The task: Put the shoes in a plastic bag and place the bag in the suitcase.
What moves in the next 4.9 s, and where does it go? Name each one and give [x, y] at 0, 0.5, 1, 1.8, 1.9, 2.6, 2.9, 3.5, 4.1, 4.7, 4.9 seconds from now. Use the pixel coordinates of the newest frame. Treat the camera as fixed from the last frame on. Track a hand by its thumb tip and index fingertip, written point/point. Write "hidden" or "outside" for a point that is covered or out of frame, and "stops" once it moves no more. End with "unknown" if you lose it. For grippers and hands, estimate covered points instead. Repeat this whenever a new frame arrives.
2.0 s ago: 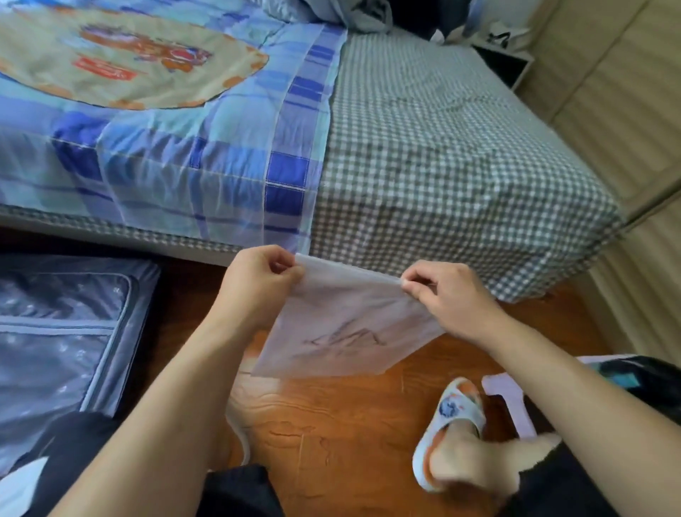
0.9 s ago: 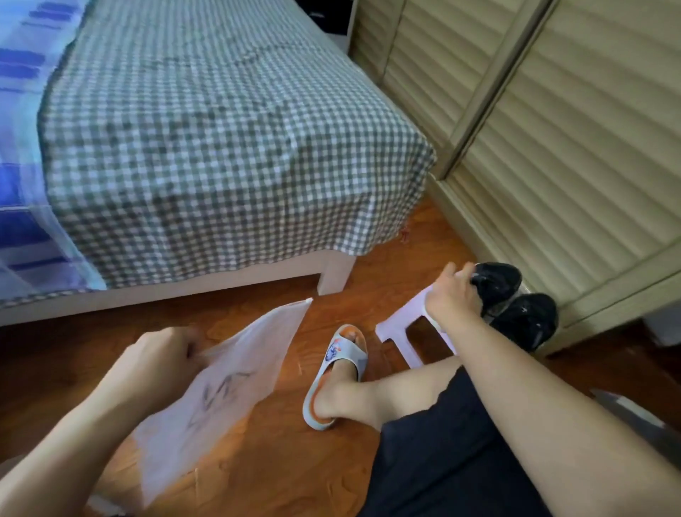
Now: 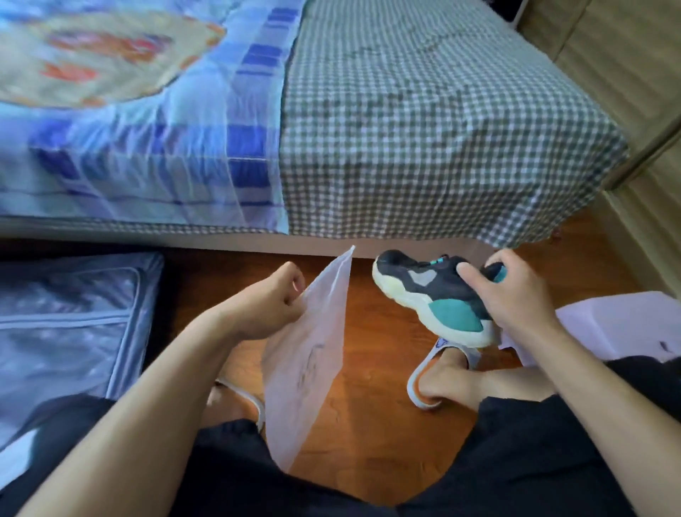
translucent plastic zip bag: [306, 360] [286, 284] [285, 298] [316, 354] [313, 351] [397, 342] [384, 338] [280, 372] [276, 366] [317, 372] [293, 361]
black and teal sneaker: [436, 296] [377, 264] [369, 321] [298, 339] [292, 353] [436, 357] [425, 356] [285, 383] [272, 363] [284, 351] [288, 348]
black and teal sneaker: hidden hidden hidden hidden hidden outside [651, 330] [382, 321] [389, 355] [345, 357] [336, 360]
left hand: [307, 300]/[303, 295] [306, 328]/[261, 301] [262, 320]/[262, 300] [307, 330]/[324, 264] [296, 329]/[310, 269] [381, 324]/[376, 281] [366, 319]/[364, 273] [241, 365]/[247, 319] [249, 347]/[277, 301] [302, 359]/[320, 299] [301, 357]/[329, 305]
right hand: [466, 265]/[487, 277] [424, 219]/[441, 240] [399, 267]/[419, 281] [334, 313]/[317, 296] [348, 322]/[323, 301] outside outside [403, 275]/[418, 296] [401, 281]/[424, 303] [351, 308]/[360, 328] [340, 309]/[346, 327]

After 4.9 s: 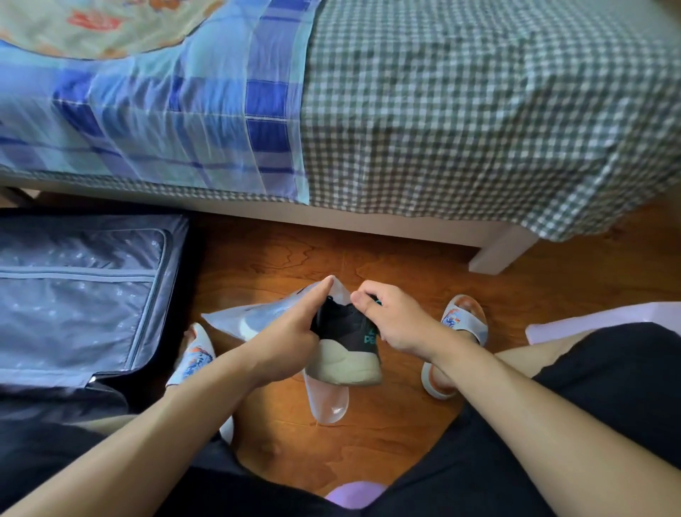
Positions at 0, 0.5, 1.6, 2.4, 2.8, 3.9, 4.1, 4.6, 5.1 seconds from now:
translucent plastic zip bag: [298, 341] [321, 339] [360, 371] [326, 309] [325, 299] [330, 296] [319, 304] [272, 265] [340, 278]
black and teal sneaker: [296, 330] [306, 322] [347, 361] [341, 341] [324, 324] hidden hidden [316, 308] [344, 295]
black and teal sneaker: [345, 343] [374, 331] [485, 334] [446, 356] [428, 334] [398, 305] [392, 311] [354, 304] [400, 288]
left hand: [308, 337]/[341, 285] [271, 329]/[291, 276] [348, 323]/[354, 316] [318, 339]/[318, 344] [376, 345]/[368, 354] [301, 264]/[300, 267] [290, 258]/[285, 258] [303, 264]/[313, 265] [317, 251]/[329, 248]
right hand: [351, 291]/[357, 312] [379, 263]/[405, 289] [503, 317]/[522, 328] [462, 315]/[474, 335] [450, 297]/[463, 317] [422, 254]/[442, 276] [417, 267]/[426, 288] [362, 275]/[373, 293] [468, 240]/[472, 281]

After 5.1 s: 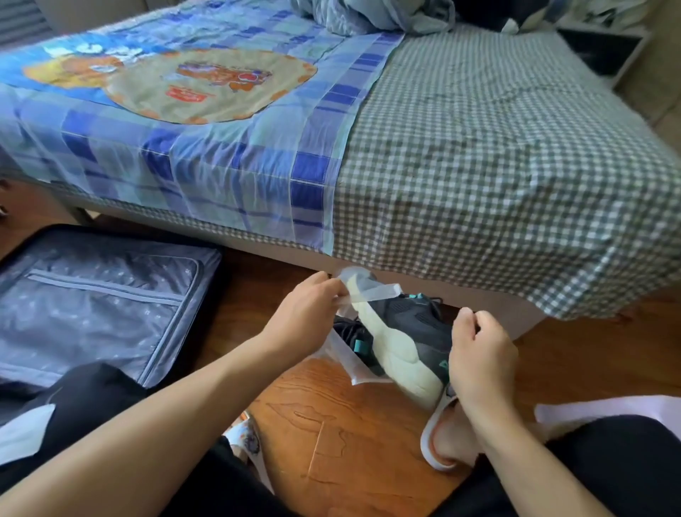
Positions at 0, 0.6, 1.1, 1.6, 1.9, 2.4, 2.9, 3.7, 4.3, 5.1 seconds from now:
translucent plastic zip bag: [351, 325] [321, 321] [343, 320] [318, 302] [305, 350] [343, 356] [338, 379] [382, 379] [344, 360] [348, 354]
black and teal sneaker: [353, 341] hidden hidden [338, 312] [325, 352] [341, 375] [366, 418] [340, 383] [326, 363] [334, 356]
black and teal sneaker: [404, 341] [390, 318] [390, 314] [410, 300] [380, 325] [376, 354] [412, 410] [388, 404] [401, 406] [397, 395]
left hand: [334, 298]/[345, 296] [348, 287]/[364, 286] [320, 278]/[338, 261] [343, 249]/[344, 257] [345, 271]/[351, 274] [351, 309]/[358, 299] [374, 375]/[370, 391] [343, 370]/[353, 354] [369, 420]/[362, 402] [333, 406]/[337, 396]
right hand: [467, 306]/[468, 343] [423, 356]/[413, 366] [435, 385]/[419, 388] [469, 390]/[435, 383] [420, 409]/[403, 398] [381, 398]/[383, 401] [396, 455]/[395, 448] [389, 427]/[390, 420] [404, 405]/[412, 412] [404, 398]/[415, 409]

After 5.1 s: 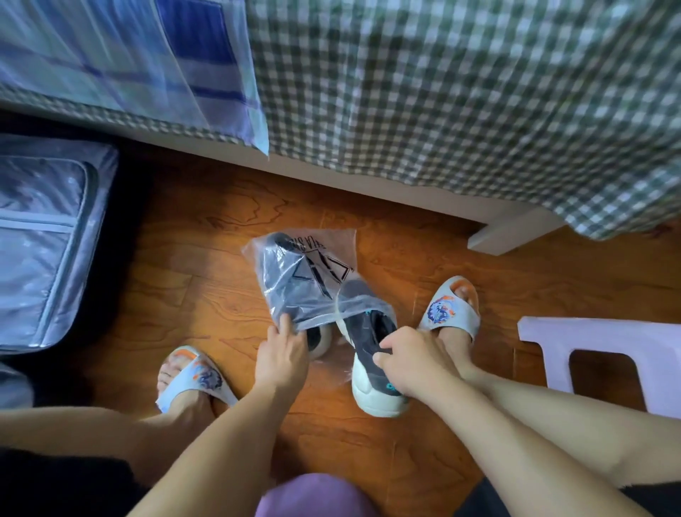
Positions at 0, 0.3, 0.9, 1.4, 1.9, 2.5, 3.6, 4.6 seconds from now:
translucent plastic zip bag: [311, 286] [289, 306] [96, 329] [233, 328] [293, 340] [247, 315] [272, 325] [308, 330]
black and teal sneaker: [293, 290] [273, 315] [135, 365] [181, 357] [237, 355] [186, 335] [217, 327] [296, 337]
black and teal sneaker: [370, 346] [336, 354] [275, 352] [288, 321] [336, 333] [302, 318] [322, 325] [344, 354]
left hand: [293, 350]/[299, 337] [271, 358]/[287, 350] [128, 337]/[153, 302] [169, 329]/[198, 304] [208, 333]/[208, 337] [107, 300]/[128, 298] [177, 293]/[151, 287] [283, 364]/[296, 331]
right hand: [379, 350]/[392, 364] [330, 359]/[341, 367] [394, 296]/[385, 240] [342, 326]/[326, 310] [410, 292]/[392, 279] [376, 300]/[365, 301] [395, 300]/[387, 317] [374, 356]/[368, 363]

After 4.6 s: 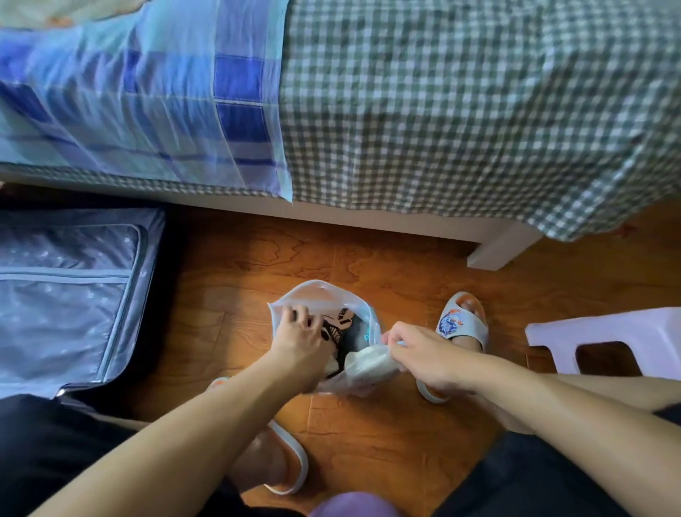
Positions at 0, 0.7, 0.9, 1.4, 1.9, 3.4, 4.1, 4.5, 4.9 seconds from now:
translucent plastic zip bag: [335, 336] [317, 360] [312, 351] [326, 294] [362, 357] [380, 324] [319, 320] [203, 425] [195, 378]
black and teal sneaker: [325, 346] [298, 364] [288, 354] [294, 314] [325, 357] [332, 341] [305, 359] [238, 384] [190, 402]
black and teal sneaker: [367, 350] [351, 355] [346, 339] [368, 282] [393, 355] [414, 317] [356, 286] [230, 335] [140, 370]
left hand: [316, 369]/[324, 342] [264, 404]/[261, 358] [214, 352]/[223, 351] [206, 297]/[209, 300] [353, 322]/[342, 249] [301, 273]/[301, 271] [254, 329]/[235, 356] [226, 345]/[212, 379] [125, 463]/[126, 465]
right hand: [392, 348]/[388, 355] [379, 322]/[380, 333] [387, 306]/[387, 312] [437, 238]/[431, 245] [363, 287]/[351, 291] [431, 225]/[423, 231] [320, 176]/[311, 182] [188, 303]/[235, 353] [155, 365]/[165, 361]

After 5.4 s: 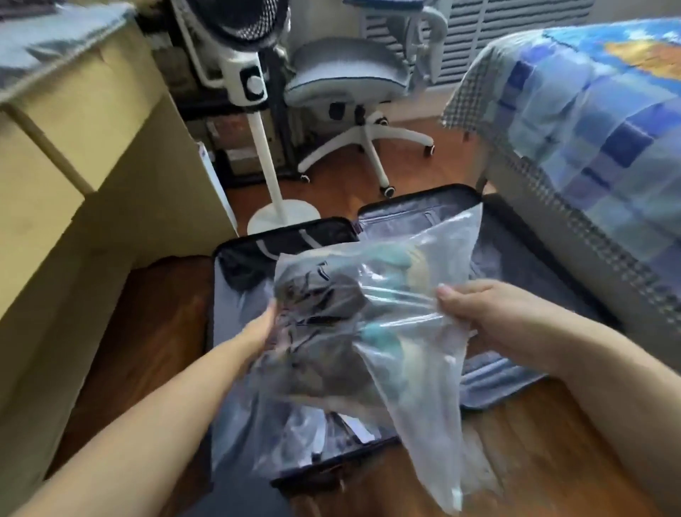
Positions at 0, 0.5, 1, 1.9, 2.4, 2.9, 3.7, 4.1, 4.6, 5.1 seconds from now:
translucent plastic zip bag: [367, 330] [296, 303] [287, 283] hidden hidden hidden hidden hidden hidden hidden
black and teal sneaker: [340, 365] [295, 320] [294, 295] hidden hidden hidden hidden hidden hidden hidden
black and teal sneaker: [353, 282] [287, 283] [282, 270] hidden hidden hidden hidden hidden hidden hidden
left hand: [263, 294]/[275, 316] [232, 302]/[220, 308] [270, 326]/[287, 310] unknown
right hand: [436, 289]/[426, 325] [345, 273]/[345, 285] [350, 332]/[358, 342] unknown

